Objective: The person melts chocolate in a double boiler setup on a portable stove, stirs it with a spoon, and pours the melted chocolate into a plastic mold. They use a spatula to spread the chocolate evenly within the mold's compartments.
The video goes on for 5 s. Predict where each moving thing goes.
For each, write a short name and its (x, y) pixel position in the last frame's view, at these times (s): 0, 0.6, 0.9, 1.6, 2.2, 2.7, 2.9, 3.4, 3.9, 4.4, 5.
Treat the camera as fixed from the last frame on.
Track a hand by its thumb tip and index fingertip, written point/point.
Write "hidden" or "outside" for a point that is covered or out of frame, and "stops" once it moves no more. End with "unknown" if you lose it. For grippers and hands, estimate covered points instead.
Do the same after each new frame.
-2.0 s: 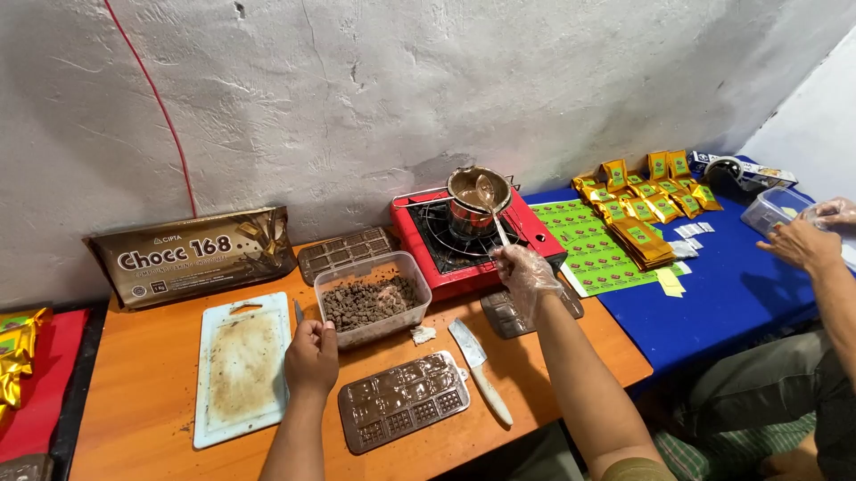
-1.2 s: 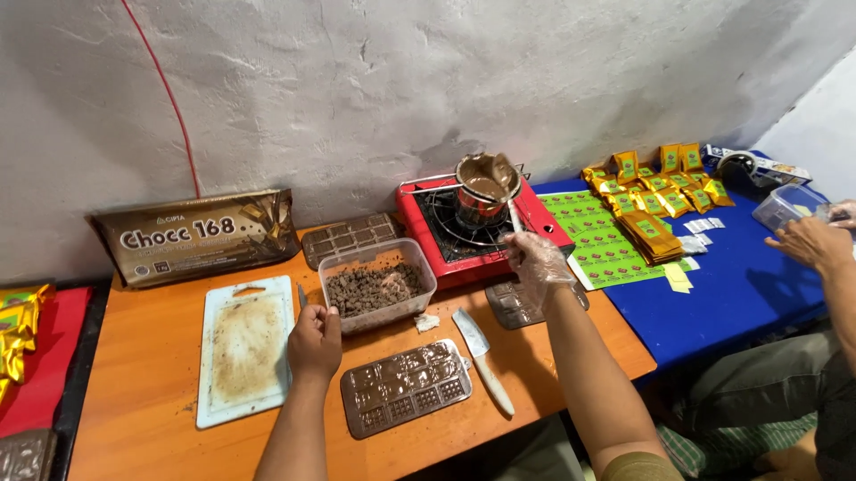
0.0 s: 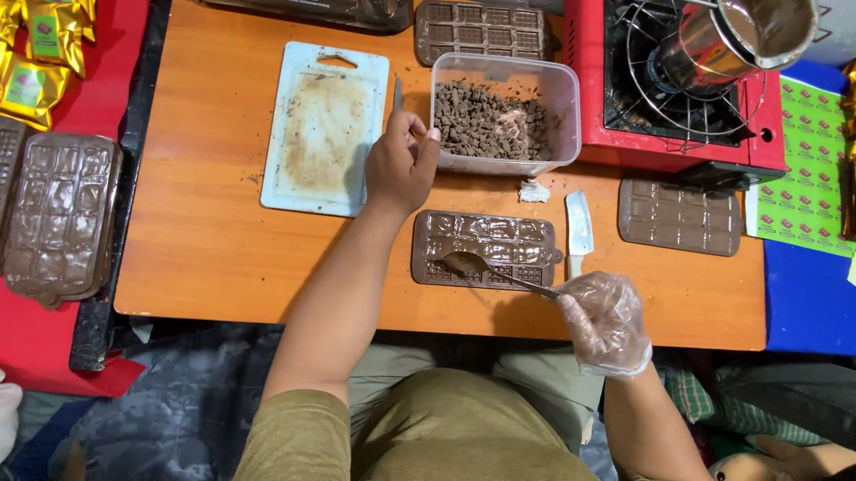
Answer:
metal spoon: (500, 275) (481, 278) (477, 280) (459, 281) (473, 283) (473, 282) (468, 281) (471, 281) (464, 284) (457, 280) (466, 285)
right hand: (560, 299)/(565, 322) (536, 302)/(534, 304) (524, 300)/(518, 290) (496, 307)/(489, 297) (505, 304)/(498, 297) (508, 302)/(502, 296) (501, 304)/(494, 297) (510, 306)/(500, 297) (500, 307)/(491, 302) (490, 300)/(481, 296) (503, 302)/(495, 300)

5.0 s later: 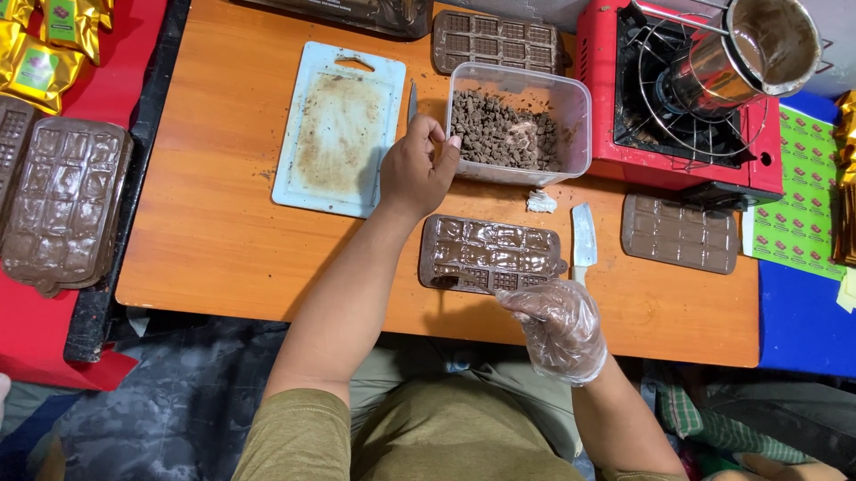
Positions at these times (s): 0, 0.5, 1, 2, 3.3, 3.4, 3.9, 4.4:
metal spoon: (476, 290) (482, 289) (521, 271) outside (800, 46) (800, 41) (808, 57) (802, 61)
left hand: (453, 144)/(440, 144) (453, 145)/(441, 142) (450, 140)/(440, 142) (433, 123)/(419, 120) stops
right hand: (513, 309)/(504, 307) (514, 309)/(506, 307) (582, 259)/(572, 267) outside (840, 56)/(826, 43) (843, 51)/(829, 40) outside (854, 106)/(845, 100)

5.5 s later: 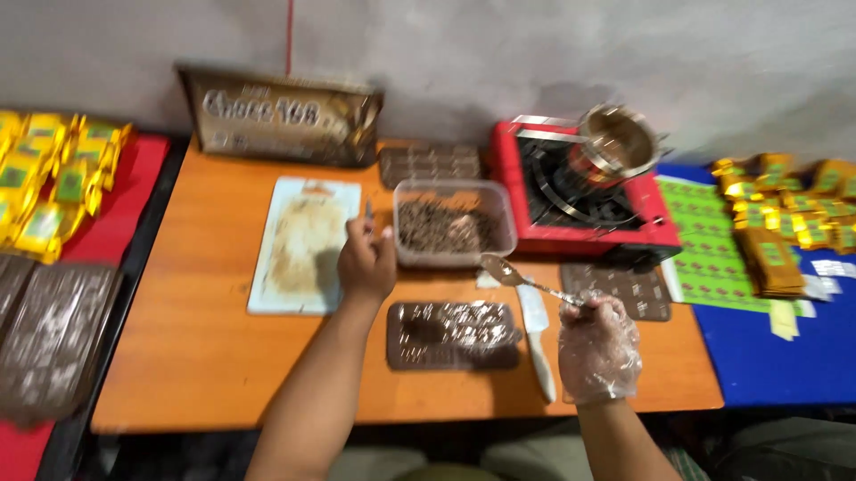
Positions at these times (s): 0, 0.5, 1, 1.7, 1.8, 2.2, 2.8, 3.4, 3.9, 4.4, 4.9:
metal spoon: (530, 283) (453, 355) (442, 353) (445, 349) (444, 351) (441, 352) (441, 357) (449, 358) (450, 360) (462, 349) (444, 352)
right hand: (604, 305)/(597, 308) (510, 363)/(503, 368) (491, 357)/(481, 361) (491, 359)/(482, 362) (489, 360)/(480, 364) (486, 360)/(478, 365) (487, 363)/(478, 368) (500, 366)/(488, 369) (499, 363)/(492, 370) (513, 352)/(503, 359) (496, 354)/(488, 362)

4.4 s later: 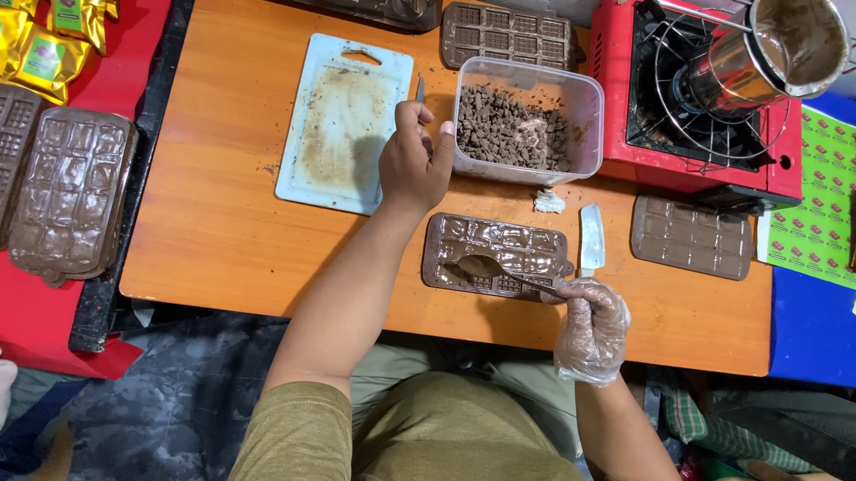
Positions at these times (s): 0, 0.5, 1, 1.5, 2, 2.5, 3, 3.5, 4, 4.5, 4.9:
metal spoon: (511, 277) (491, 277) (487, 275) (489, 274) (483, 281) (493, 277) (486, 273) (502, 295) (499, 278) (492, 273) (519, 282)
right hand: (571, 291)/(556, 296) (553, 292)/(539, 297) (545, 289)/(530, 294) (548, 289)/(534, 294) (543, 297)/(529, 301) (552, 296)/(537, 298) (540, 294)/(526, 297) (562, 312)/(548, 316) (558, 300)/(543, 303) (547, 290)/(535, 294) (578, 297)/(563, 304)

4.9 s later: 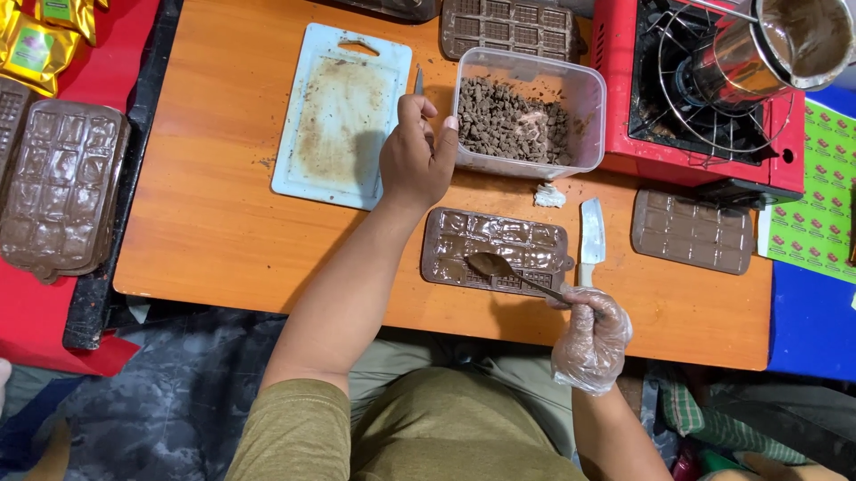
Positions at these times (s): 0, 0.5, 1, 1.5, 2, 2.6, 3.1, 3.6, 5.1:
metal spoon: (519, 278) (514, 280) (504, 292) (530, 281) (518, 291) (519, 290) (519, 287) (536, 286) outside
right hand: (579, 294)/(564, 300) (573, 298)/(561, 304) (563, 308)/(552, 314) (589, 312)/(573, 318) (567, 320)/(559, 320) (573, 319)/(565, 316) (576, 315)/(566, 311) (596, 289)/(586, 299) outside

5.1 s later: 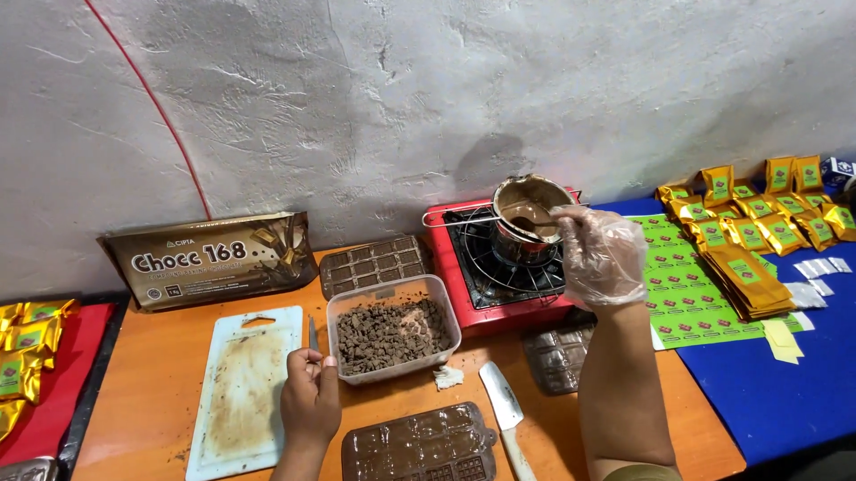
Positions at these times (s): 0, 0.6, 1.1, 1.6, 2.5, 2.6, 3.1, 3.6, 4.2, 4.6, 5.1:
right hand: (567, 216)/(556, 213) (540, 220)/(540, 210) (555, 227)/(544, 218) (546, 238)/(538, 226) (557, 238)/(549, 229) (550, 238)/(542, 226) (551, 241)/(539, 228) (561, 237)/(553, 225) (566, 236)/(548, 223) (555, 238)/(539, 224) (551, 239)/(545, 228)

